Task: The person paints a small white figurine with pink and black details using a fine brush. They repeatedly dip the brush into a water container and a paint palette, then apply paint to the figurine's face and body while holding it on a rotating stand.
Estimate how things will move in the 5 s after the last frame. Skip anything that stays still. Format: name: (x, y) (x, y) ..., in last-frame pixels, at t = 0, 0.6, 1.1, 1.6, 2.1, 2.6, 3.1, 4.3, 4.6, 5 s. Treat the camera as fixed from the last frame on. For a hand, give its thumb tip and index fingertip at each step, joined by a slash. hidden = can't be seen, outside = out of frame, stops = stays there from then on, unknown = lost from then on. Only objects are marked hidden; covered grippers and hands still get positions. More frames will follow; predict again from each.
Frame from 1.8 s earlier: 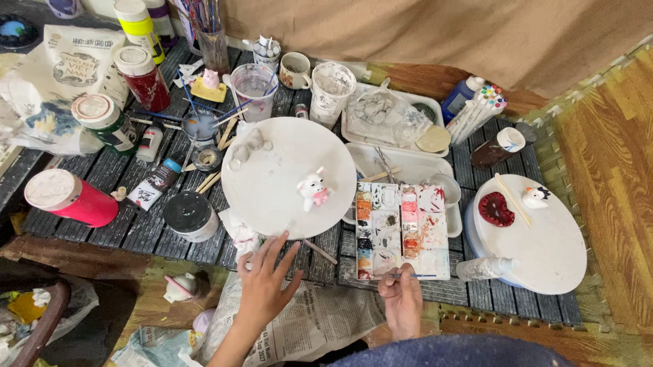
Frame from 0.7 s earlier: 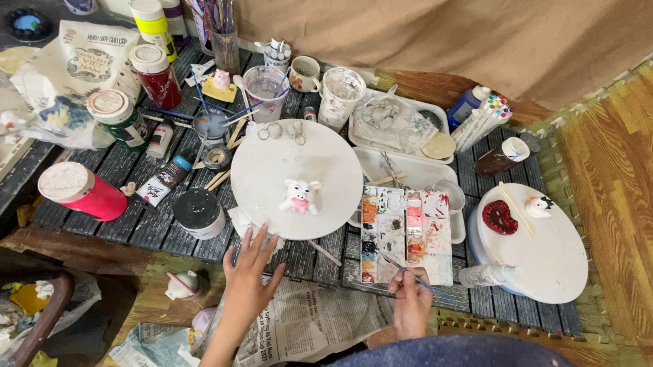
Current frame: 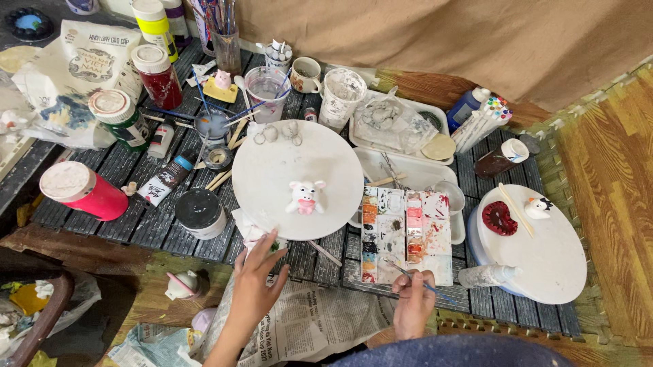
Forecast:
blue fine paintbrush: (416, 279) (421, 280) (399, 234) (331, 133) (231, 115) (246, 128) stops
thin pale pink tool: (324, 253) (324, 253) (324, 253) (324, 253) (324, 253) (324, 253) (335, 256) (347, 267) (345, 266) (357, 271)
left hand: (287, 270)/(283, 249) (283, 265)/(283, 253) (278, 246)/(275, 232) (281, 252)/(279, 235) (285, 250)/(283, 234) (281, 249)/(280, 231) (284, 256)/(280, 231) (332, 271)/(332, 265) (329, 267)/(331, 261) (290, 246)/(293, 248)
right hand: (419, 274)/(415, 282) (416, 270)/(412, 280) (396, 227)/(392, 228) (323, 131)/(324, 132) (231, 119)/(234, 116) (244, 110)/(245, 86) (339, 259)/(342, 250) (354, 278)/(357, 273) (353, 279)/(357, 274) (361, 284)/(363, 282)

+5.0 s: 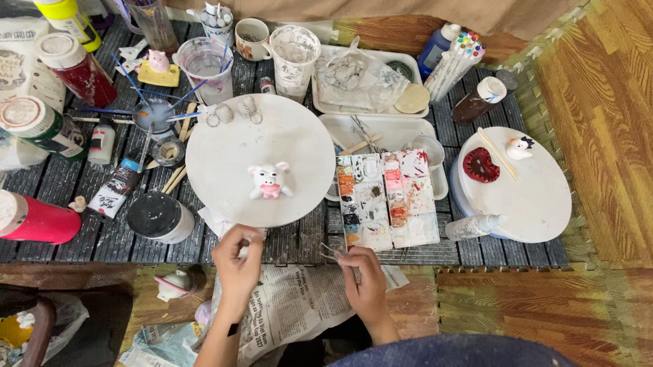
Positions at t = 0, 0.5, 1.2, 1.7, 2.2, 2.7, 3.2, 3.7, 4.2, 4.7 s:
thin pale pink tool: (336, 253) (324, 273) (326, 271) (325, 275) (328, 276) (319, 276) (354, 267) (393, 263) (382, 231) (380, 207)
left hand: (260, 240)/(263, 242) (313, 270)/(312, 261) (314, 270)/(315, 268) (311, 271)/(313, 268) (316, 273)/(315, 266) (310, 270)/(302, 259) (286, 279)/(286, 280) (318, 284)/(318, 273) (351, 270)/(346, 231) (346, 266)/(343, 229)
right hand: (342, 264)/(343, 263) (334, 282)/(336, 278) (336, 283)/(337, 279) (335, 285)/(338, 282) (335, 286)/(337, 283) (329, 286)/(332, 283) (357, 277)/(357, 273) (397, 257)/(389, 248) (383, 235)/(377, 225) (370, 213)/(364, 212)

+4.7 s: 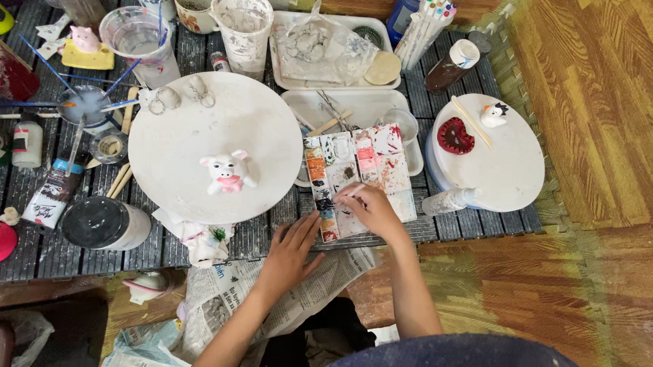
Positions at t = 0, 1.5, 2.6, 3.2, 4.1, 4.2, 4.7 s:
thin pale pink tool: (354, 192) (351, 209) (352, 201) (355, 199) stops
left hand: (323, 256)/(316, 219) (322, 255)/(316, 220) (323, 255)/(318, 221) (323, 256)/(318, 222) (325, 209)/(315, 204) (325, 208)/(316, 204) (319, 204)/(314, 203)

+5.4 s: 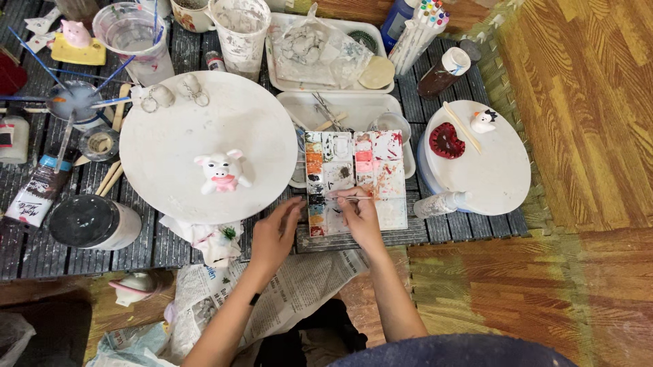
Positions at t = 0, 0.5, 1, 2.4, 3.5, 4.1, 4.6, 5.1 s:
left hand: (300, 215)/(299, 199) (310, 224)/(305, 206) (308, 225)/(302, 207) stops
right hand: (340, 199)/(339, 198) (325, 203)/(325, 201) (331, 195)/(332, 200) (336, 199)/(336, 196) (337, 203)/(338, 204) (329, 194)/(331, 198) (338, 198)/(339, 201) (334, 202)/(337, 199)

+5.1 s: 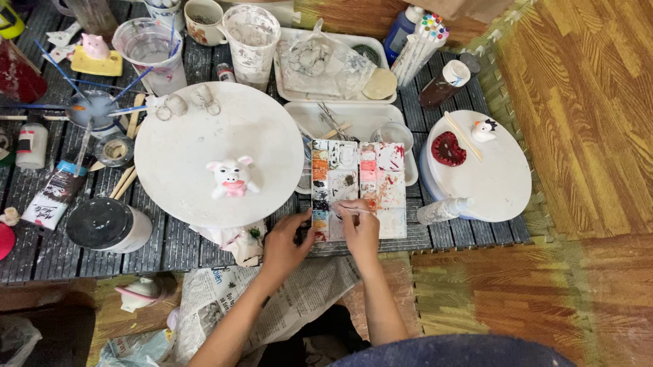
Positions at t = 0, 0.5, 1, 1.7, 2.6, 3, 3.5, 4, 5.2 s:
thin pale pink tool: (352, 209) (347, 198) (349, 202) (348, 203) (349, 208) (345, 202) (365, 204) (330, 250) (260, 261)
left hand: (311, 231)/(308, 210) (312, 232)/(309, 212) (311, 230)/(308, 211) (311, 231)/(308, 213) (311, 231)/(308, 211) (311, 231)/(307, 211) (310, 231)/(308, 211) (247, 284)/(243, 270) (237, 258)/(232, 249)
right hand: (340, 206)/(342, 204) (337, 198)/(338, 200) (343, 198)/(342, 201) (338, 205)/(338, 203) (343, 208)/(344, 205) (334, 201)/(337, 204) (353, 204)/(355, 206) (318, 250)/(322, 246) (262, 270)/(270, 272)

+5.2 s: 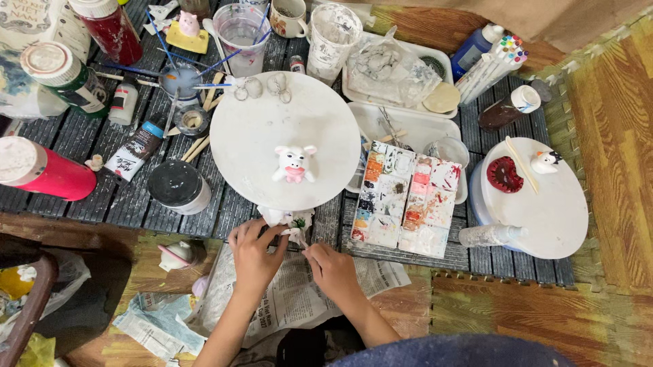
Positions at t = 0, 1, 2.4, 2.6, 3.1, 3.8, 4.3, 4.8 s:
thin pale pink tool: (305, 245) (408, 226) (402, 214) (400, 214) (401, 214) (397, 211) (392, 217) (394, 219)
left hand: (284, 237)/(281, 228) (285, 250)/(267, 222) (292, 248)/(289, 228) (285, 245)/(282, 224) (286, 238)/(278, 223) (352, 273)/(346, 240) (368, 251)/(355, 213) (361, 240)/(357, 216)
right hand: (305, 253)/(312, 257) (399, 224)/(400, 219) (395, 215)/(398, 213) (394, 214)/(398, 212) (394, 214)/(398, 212) (391, 211)/(394, 209) (386, 212)/(390, 213) (386, 213)/(389, 216)

